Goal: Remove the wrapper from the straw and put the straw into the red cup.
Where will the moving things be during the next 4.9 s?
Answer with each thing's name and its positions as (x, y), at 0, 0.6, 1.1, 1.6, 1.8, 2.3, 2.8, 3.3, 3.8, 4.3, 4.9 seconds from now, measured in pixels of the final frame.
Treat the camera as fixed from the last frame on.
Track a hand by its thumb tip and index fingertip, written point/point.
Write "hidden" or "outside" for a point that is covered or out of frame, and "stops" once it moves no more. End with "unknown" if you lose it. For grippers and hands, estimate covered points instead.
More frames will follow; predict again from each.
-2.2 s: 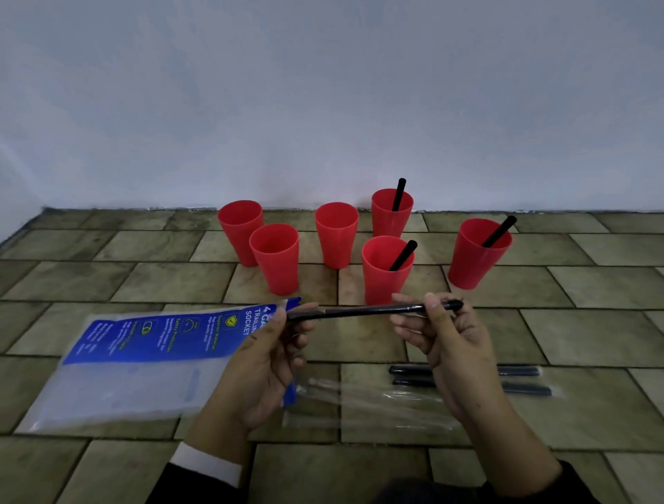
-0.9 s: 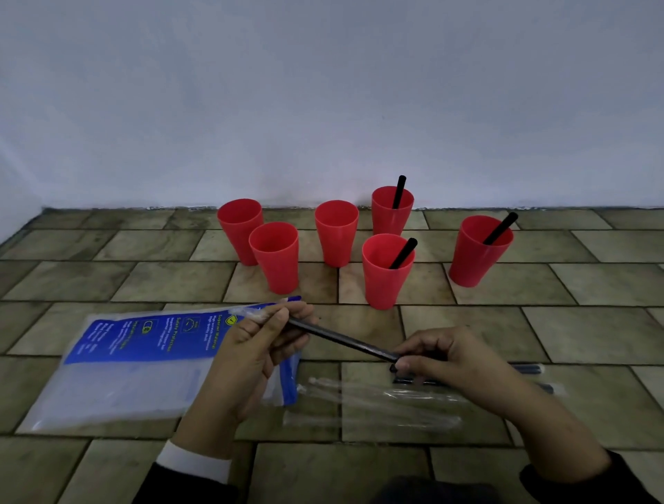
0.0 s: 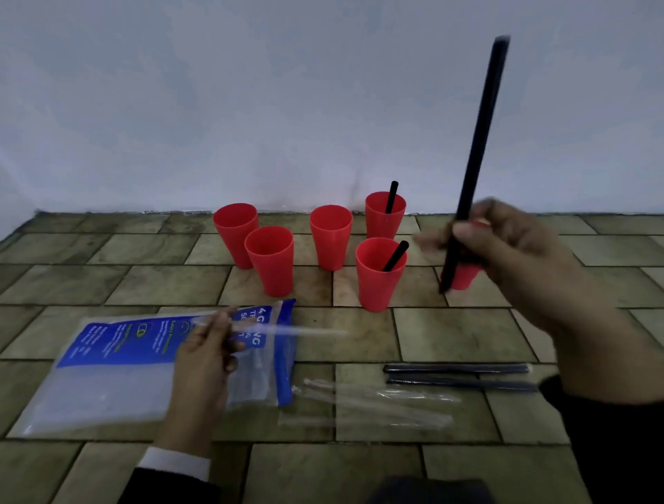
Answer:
black straw: (475, 166) (346, 158) (332, 204) (323, 212) stops
black straw: (456, 369) (456, 369) (456, 369) (456, 369) (456, 369) (450, 365) (391, 304) (342, 304) (352, 306) (386, 304) (371, 323)
clear straw wrapper: (268, 329) (335, 352) (337, 346) (363, 357) (363, 372) stops
clear straw wrapper: (462, 369) (462, 369) (462, 369) (462, 369) (462, 369) (450, 365) (391, 304) (342, 304) (352, 306) (381, 306) (358, 323)
left hand: (221, 319)/(236, 309) (294, 338)/(300, 336) (304, 349)/(309, 340) (331, 358)/(328, 355) (328, 365)/(333, 363) (318, 368)/(323, 368) (356, 358)/(355, 322) (346, 337)/(346, 325) (350, 339)/(347, 327) (342, 345)/(348, 332) (290, 317)/(312, 314)
right hand: (459, 228)/(451, 234) (335, 191)/(335, 184) (329, 220)/(328, 212) (469, 211)/(460, 208) (456, 328)/(453, 329) (436, 366)/(428, 356) (384, 306)/(381, 302) (336, 294)/(337, 293) (359, 268)/(351, 270) (439, 267)/(416, 271) (438, 312)/(423, 313)

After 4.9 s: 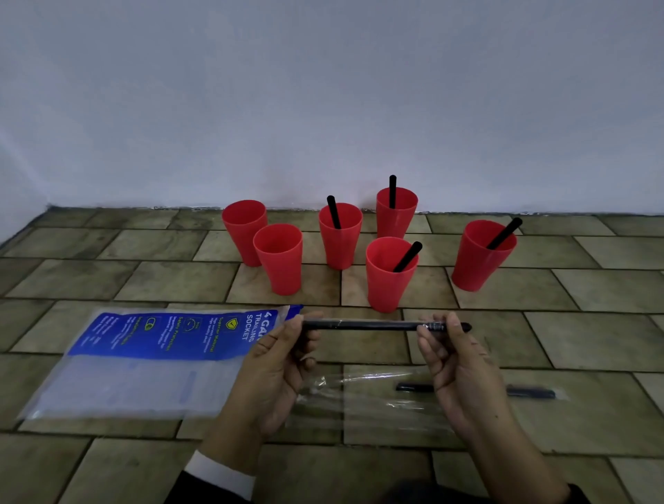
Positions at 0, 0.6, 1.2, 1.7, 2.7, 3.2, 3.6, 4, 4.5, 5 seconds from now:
black straw: (382, 326) (377, 322) (362, 335) (366, 358) (284, 190) (289, 230) (280, 237) stops
black straw: (514, 392) (514, 392) (514, 392) (514, 392) (514, 392) (514, 392) (514, 392) (471, 390) (515, 378) (414, 302)
clear straw wrapper: (368, 325) (342, 319) (290, 318) (305, 332) (215, 357) (199, 359) (274, 345) (374, 396) (381, 378) (377, 380)
clear straw wrapper: (519, 392) (519, 392) (519, 392) (519, 392) (519, 392) (519, 392) (519, 392) (471, 390) (519, 378) (415, 302)
left hand: (299, 319)/(321, 315) (242, 308)/(265, 307) (275, 313)/(290, 299) (287, 315)/(307, 312) (187, 348)/(203, 348) (189, 348)/(204, 342) (269, 343)/(281, 341) (351, 392)/(358, 399) (332, 378)/(341, 386) (376, 365)/(382, 336)
right hand: (451, 315)/(435, 316) (452, 320)/(436, 316) (422, 353)/(414, 347) (388, 373)/(379, 361) (275, 212)/(274, 201) (278, 242)/(284, 209) (385, 311)/(376, 289) (471, 380)/(469, 370) (497, 384)/(496, 376) (400, 319)/(404, 309)

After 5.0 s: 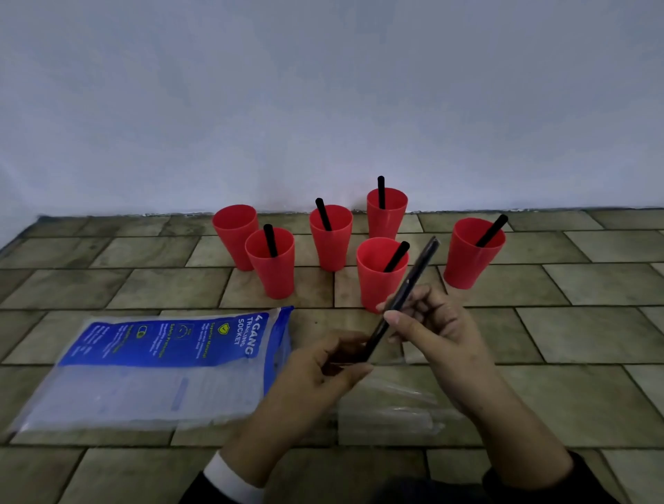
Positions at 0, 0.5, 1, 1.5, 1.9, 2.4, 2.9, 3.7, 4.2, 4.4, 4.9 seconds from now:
black straw: (398, 301) (345, 264) (339, 292) (360, 308) (357, 319) (351, 317) (353, 326) (377, 327) (262, 68) (245, 145) (235, 204)
clear straw wrapper: (398, 301) (343, 264) (336, 292) (350, 308) (348, 319) (339, 316) (300, 318) (157, 327) (157, 370) stops
left hand: (367, 365)/(373, 337) (343, 312)/(348, 301) (339, 328)/(341, 317) (296, 337)/(301, 326) (268, 327)/(296, 319) (263, 315)/(283, 311) (269, 310)/(283, 305) (139, 322)/(152, 316) (136, 360)/(152, 357) (140, 361)/(154, 359) (142, 360)/(155, 355)
right hand: (389, 319)/(392, 309) (341, 236)/(331, 223) (336, 268)/(335, 251) (428, 278)/(416, 279) (432, 307)/(425, 308) (433, 314)/(423, 309) (422, 337)/(417, 330) (405, 363)/(403, 368) (235, 157)/(237, 142) (235, 188)/(233, 186) (230, 218)/(235, 209)

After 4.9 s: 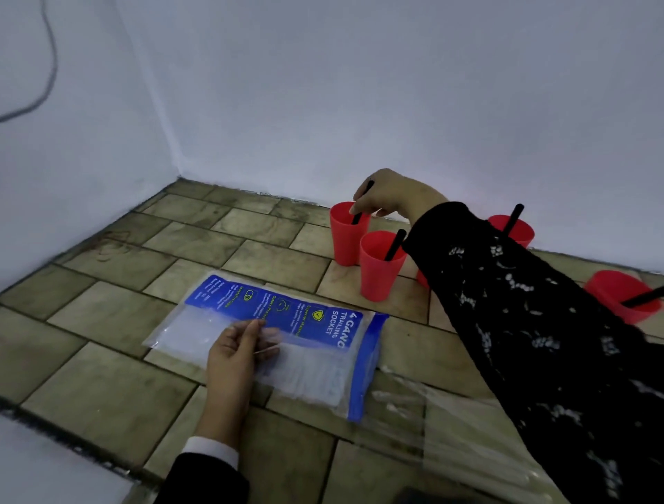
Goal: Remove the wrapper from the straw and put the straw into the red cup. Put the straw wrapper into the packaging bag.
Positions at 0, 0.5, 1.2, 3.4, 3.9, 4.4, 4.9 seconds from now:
black straw: (362, 203) (376, 204) stops
clear straw wrapper: (280, 337) (279, 318) (418, 361) hidden hidden hidden hidden
bunch of clear straw wrappers: (446, 439) (446, 439) (446, 439) (446, 439) (446, 439) (446, 439) (426, 418)
left hand: (254, 324)/(265, 323) (261, 303)/(272, 299) (368, 353)/(364, 341) unknown
right hand: (353, 215)/(356, 207) (386, 244)/(377, 230) (475, 389)/(466, 378) unknown

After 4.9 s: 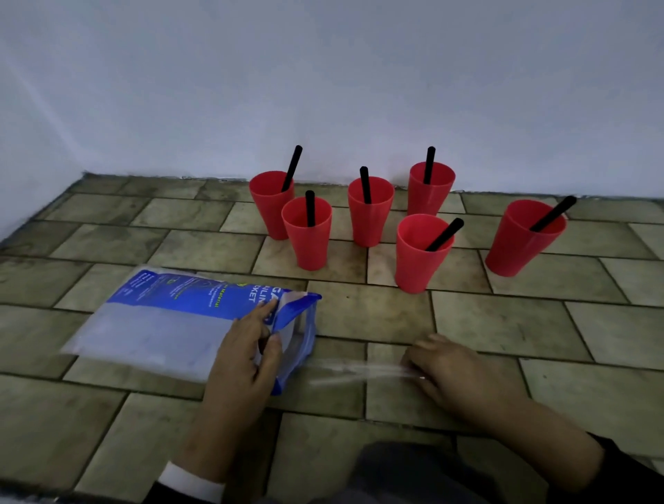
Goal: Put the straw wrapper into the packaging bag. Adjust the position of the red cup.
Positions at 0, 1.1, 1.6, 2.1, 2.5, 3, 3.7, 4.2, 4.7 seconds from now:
red plastic cup: (420, 254) (420, 254) (420, 254) (420, 254) (420, 254) (422, 253) (475, 262) (482, 263) (482, 263)
red plastic cup: (523, 237) (523, 237) (523, 237) (523, 237) (523, 237) (523, 237) (488, 209) (481, 209) (481, 209)
blue and clear packaging bag: (197, 325) (218, 330) (233, 339) (224, 334) (212, 337) (266, 334) stops
left hand: (279, 332)/(280, 340) (323, 354)/(328, 357) (321, 343)/(326, 353) (303, 332)/(313, 318) (330, 362)/(310, 378) (428, 294)/(392, 236) (494, 295)/(469, 239) (439, 291)/(412, 244) (392, 230)/(340, 203)

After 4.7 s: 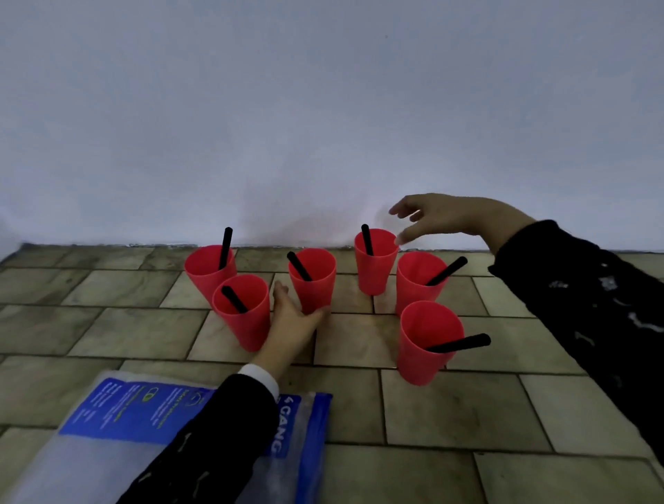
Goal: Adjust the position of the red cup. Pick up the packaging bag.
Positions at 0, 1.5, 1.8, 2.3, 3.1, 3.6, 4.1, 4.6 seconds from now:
red plastic cup: (210, 272) (210, 272) (210, 272) (210, 272) (265, 272) (279, 272) stops
red plastic cup: (245, 312) (245, 312) (245, 312) (245, 312) (267, 327) (263, 325) (248, 342) (248, 342)
red plastic cup: (313, 281) (354, 335) stops
blue and clear packaging bag: (161, 442) (161, 442) (161, 442) (161, 442) (161, 442) (161, 442) (174, 485) outside
black straw: (300, 267) (331, 325) stops
black straw: (234, 299) (234, 299) (234, 299) (234, 299) (274, 321) (272, 316) (265, 317) (265, 317)
black straw: (225, 248) (225, 248) (225, 248) (225, 248) (271, 260) (296, 260) stops
left hand: (335, 305)/(283, 275) (315, 384)/(298, 321) (213, 388)/(228, 354) (167, 283)/(179, 282) (250, 254)/(253, 271) (238, 254)/(242, 277) (182, 450)/(183, 402) outside/(68, 465)
right hand: (395, 240)/(389, 212) (376, 252)/(350, 204) (449, 158)/(432, 134) (225, 384)/(253, 332) (243, 343)/(290, 298) (233, 357)/(295, 302) (283, 477)/(316, 456) (195, 435)/(220, 382)

